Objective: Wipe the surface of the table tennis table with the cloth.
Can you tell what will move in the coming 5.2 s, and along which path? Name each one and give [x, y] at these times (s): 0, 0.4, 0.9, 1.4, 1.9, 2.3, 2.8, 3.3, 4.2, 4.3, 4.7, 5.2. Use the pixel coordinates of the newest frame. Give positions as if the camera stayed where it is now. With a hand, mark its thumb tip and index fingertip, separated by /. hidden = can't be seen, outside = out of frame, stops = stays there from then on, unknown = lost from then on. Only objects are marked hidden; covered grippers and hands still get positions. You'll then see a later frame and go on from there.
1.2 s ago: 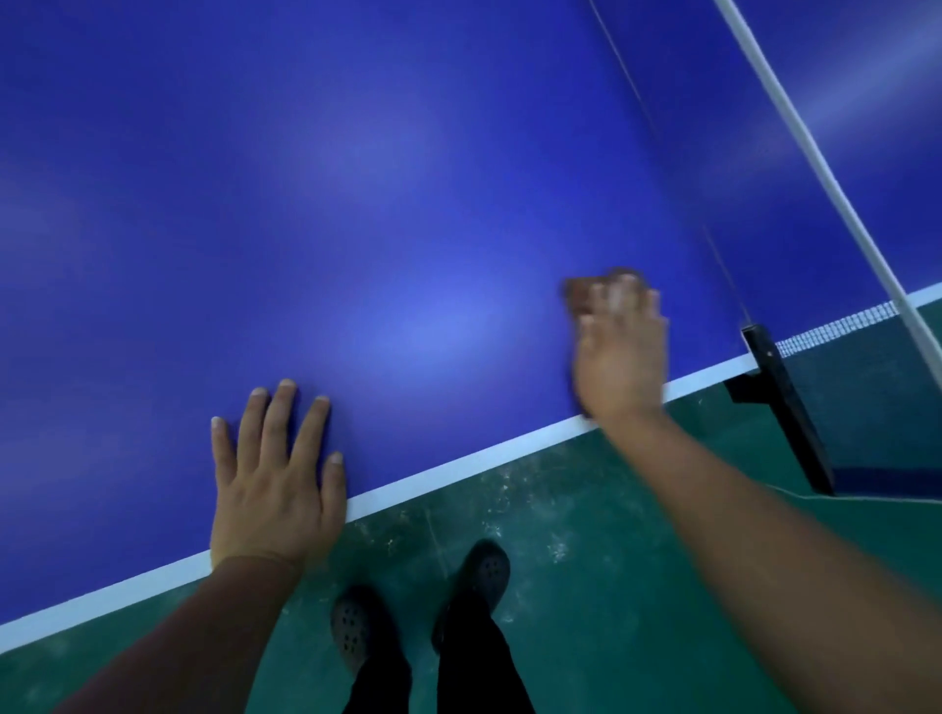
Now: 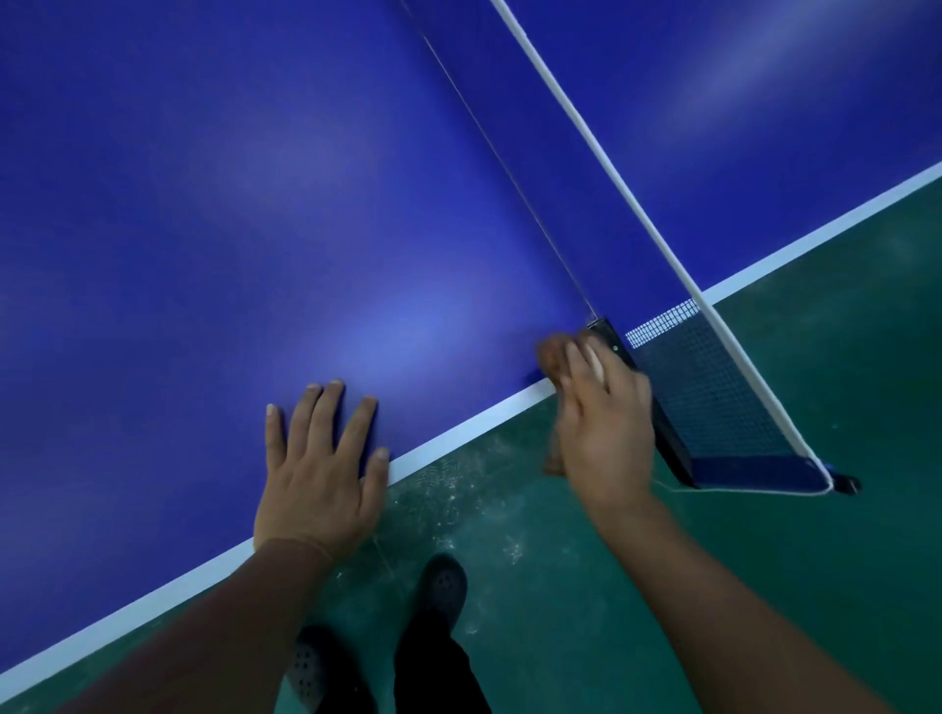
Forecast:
brown cloth: [565, 390] [579, 432] [581, 405] [521, 382] [529, 377] [431, 306] [359, 180] [374, 100] [557, 349] [567, 370] [552, 342] [696, 600]
left hand: [375, 446]/[358, 403] [378, 446]/[359, 403] [377, 444]/[360, 402] [376, 445]/[360, 403] [374, 446]/[359, 401] [330, 354]/[325, 323] [290, 241]/[276, 211] [297, 245]/[281, 215] [401, 341]/[408, 312] [409, 366]/[417, 335] [423, 402]/[432, 369] [556, 520]/[555, 484]
right hand: [570, 385]/[570, 351] [593, 425]/[592, 397] [589, 395]/[584, 369] [519, 390]/[512, 369] [522, 384]/[522, 365] [405, 311]/[405, 280] [327, 178]/[336, 147] [349, 83]/[356, 69] [539, 350]/[556, 332] [552, 369]/[565, 355] [542, 337]/[550, 322] [704, 579]/[690, 552]

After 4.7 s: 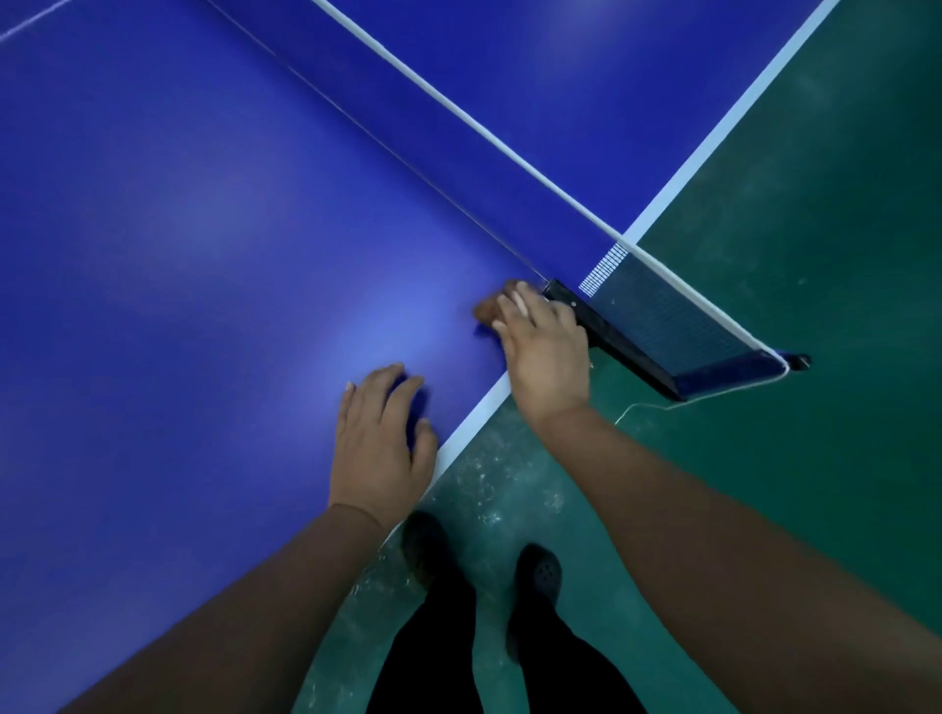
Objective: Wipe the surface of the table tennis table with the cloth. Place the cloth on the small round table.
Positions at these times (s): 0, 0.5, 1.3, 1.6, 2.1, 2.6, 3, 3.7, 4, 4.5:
brown cloth: [515, 321] [712, 497] outside outside outside outside outside outside outside outside
left hand: [419, 421]/[417, 387] [571, 478]/[561, 447] outside outside outside outside outside outside outside outside
right hand: [504, 321]/[507, 303] [712, 478]/[696, 458] outside outside outside outside outside outside outside outside

